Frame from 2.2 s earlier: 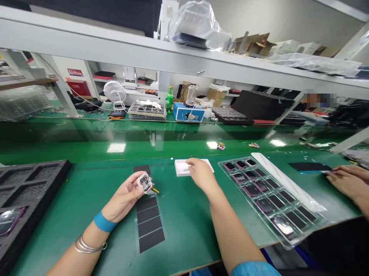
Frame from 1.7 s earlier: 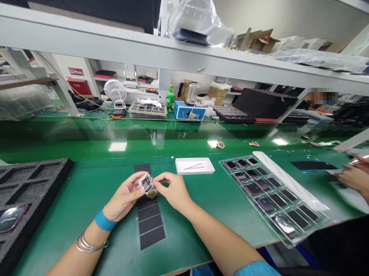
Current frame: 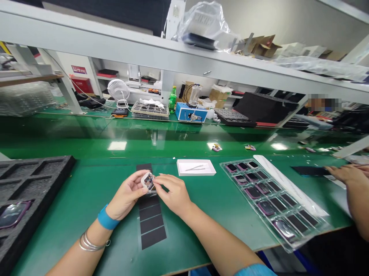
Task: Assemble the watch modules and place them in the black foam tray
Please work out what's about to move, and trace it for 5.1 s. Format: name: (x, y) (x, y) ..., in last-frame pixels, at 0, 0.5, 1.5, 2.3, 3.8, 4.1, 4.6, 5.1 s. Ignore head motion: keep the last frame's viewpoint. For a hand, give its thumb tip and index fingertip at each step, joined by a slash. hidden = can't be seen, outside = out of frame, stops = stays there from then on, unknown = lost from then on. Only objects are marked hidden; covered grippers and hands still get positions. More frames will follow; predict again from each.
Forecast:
white watch module: (148, 182) (146, 179) (152, 187) (140, 176) (133, 182) stops
left hand: (149, 187)/(148, 172) (146, 185)/(146, 170) (152, 190)/(155, 176) (142, 179)/(142, 167) (136, 177)/(134, 174) stops
right hand: (157, 183)/(149, 183) (156, 184)/(150, 183) (155, 182)/(151, 183) (154, 186)/(153, 181) (140, 191)/(140, 194) (142, 193)/(140, 195) (139, 192)/(139, 192) (144, 189)/(143, 192)

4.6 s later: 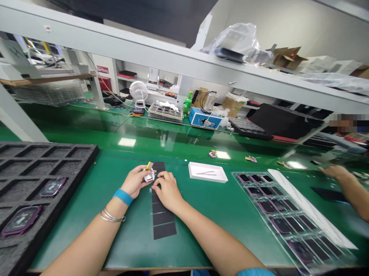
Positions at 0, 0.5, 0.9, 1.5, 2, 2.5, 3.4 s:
white watch module: (149, 176) (150, 177) (156, 184) (156, 185) (156, 185) (158, 185) (161, 178)
left hand: (153, 171)/(152, 168) (154, 171)/(153, 168) (162, 177)/(161, 175) (161, 180)/(161, 177) (161, 180)/(161, 177) (162, 183)/(163, 177) (163, 181)/(167, 171)
right hand: (154, 186)/(154, 187) (161, 183)/(160, 185) (160, 182)/(163, 180) (161, 183)/(163, 182) (160, 185)/(159, 185) (164, 177)/(163, 177) (163, 183)/(165, 170)

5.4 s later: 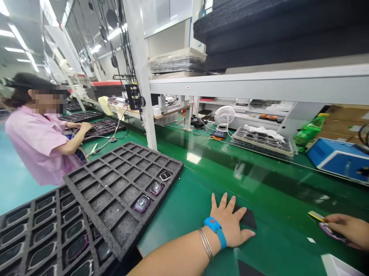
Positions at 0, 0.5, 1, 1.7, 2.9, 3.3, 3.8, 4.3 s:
strip of black adhesive pads: (249, 249) (254, 259) outside stops
left hand: (257, 232)/(248, 208) (258, 220)/(251, 205) outside outside/(286, 247) outside/(286, 253) (283, 271)/(283, 245) (271, 251)/(272, 230) (283, 270)/(282, 245)

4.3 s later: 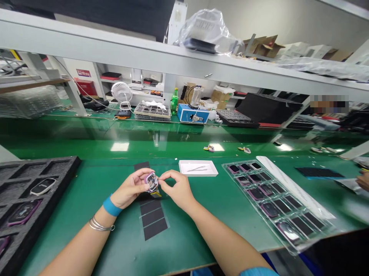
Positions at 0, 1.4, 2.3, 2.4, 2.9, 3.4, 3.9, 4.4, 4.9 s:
purple watch module: (152, 182) (155, 187) (156, 190) (156, 190) (147, 188) (147, 185) (147, 185) (149, 189) (148, 188)
left hand: (150, 186)/(153, 172) (153, 187)/(158, 177) (160, 189)/(163, 183) (159, 187)/(162, 183) (151, 183)/(154, 179) (149, 180)/(152, 175) (150, 181)/(153, 175) (155, 182)/(157, 178) (153, 182)/(155, 178)
right hand: (161, 180)/(160, 182) (160, 181)/(156, 179) (161, 180)/(156, 177) (161, 180)/(155, 177) (159, 196)/(156, 196) (156, 192)/(155, 192) (158, 187)/(158, 189) (152, 188)/(153, 183) (151, 187)/(153, 183)

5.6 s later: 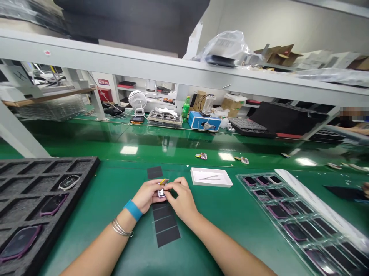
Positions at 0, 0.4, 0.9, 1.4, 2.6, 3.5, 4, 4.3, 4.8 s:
purple watch module: (161, 192) (165, 192) (166, 188) (167, 187) outside hidden hidden hidden hidden
purple watch module: (203, 156) (203, 156) (203, 156) (203, 156) (187, 157) (172, 184) (171, 188) (172, 186) (173, 189)
left hand: (166, 187)/(168, 182) (169, 188)/(171, 183) (166, 186)/(171, 180) (171, 187)/(171, 178) outside (166, 193)/(168, 178) (167, 197)/(167, 181) (165, 192)/(163, 179) (168, 195)/(166, 181)
right hand: (168, 191)/(164, 188) (169, 183)/(167, 184) (167, 188)/(162, 187) (168, 193)/(166, 177) (187, 157)/(188, 156) (171, 193)/(170, 190) (167, 195)/(168, 195) (173, 191)/(172, 192) (177, 182)/(176, 180)

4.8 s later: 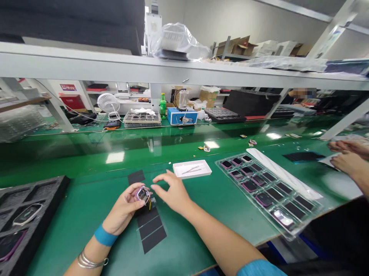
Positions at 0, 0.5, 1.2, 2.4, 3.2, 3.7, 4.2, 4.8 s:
purple watch module: (143, 195) (145, 195) (138, 192) (140, 194) (147, 204) (133, 197) (135, 201) (135, 202)
left hand: (145, 200)/(143, 185) (150, 201)/(145, 188) (139, 196)/(137, 183) (143, 199)/(141, 185) (151, 203)/(152, 193) (138, 192)/(139, 186) (140, 193)/(141, 188) (142, 194)/(142, 190)
right hand: (154, 185)/(153, 183) (150, 190)/(146, 194) (149, 194)/(151, 190) (147, 193)/(149, 186) (149, 195)/(143, 193) (150, 195)/(147, 197) (148, 204)/(148, 204) (145, 201)/(145, 203)

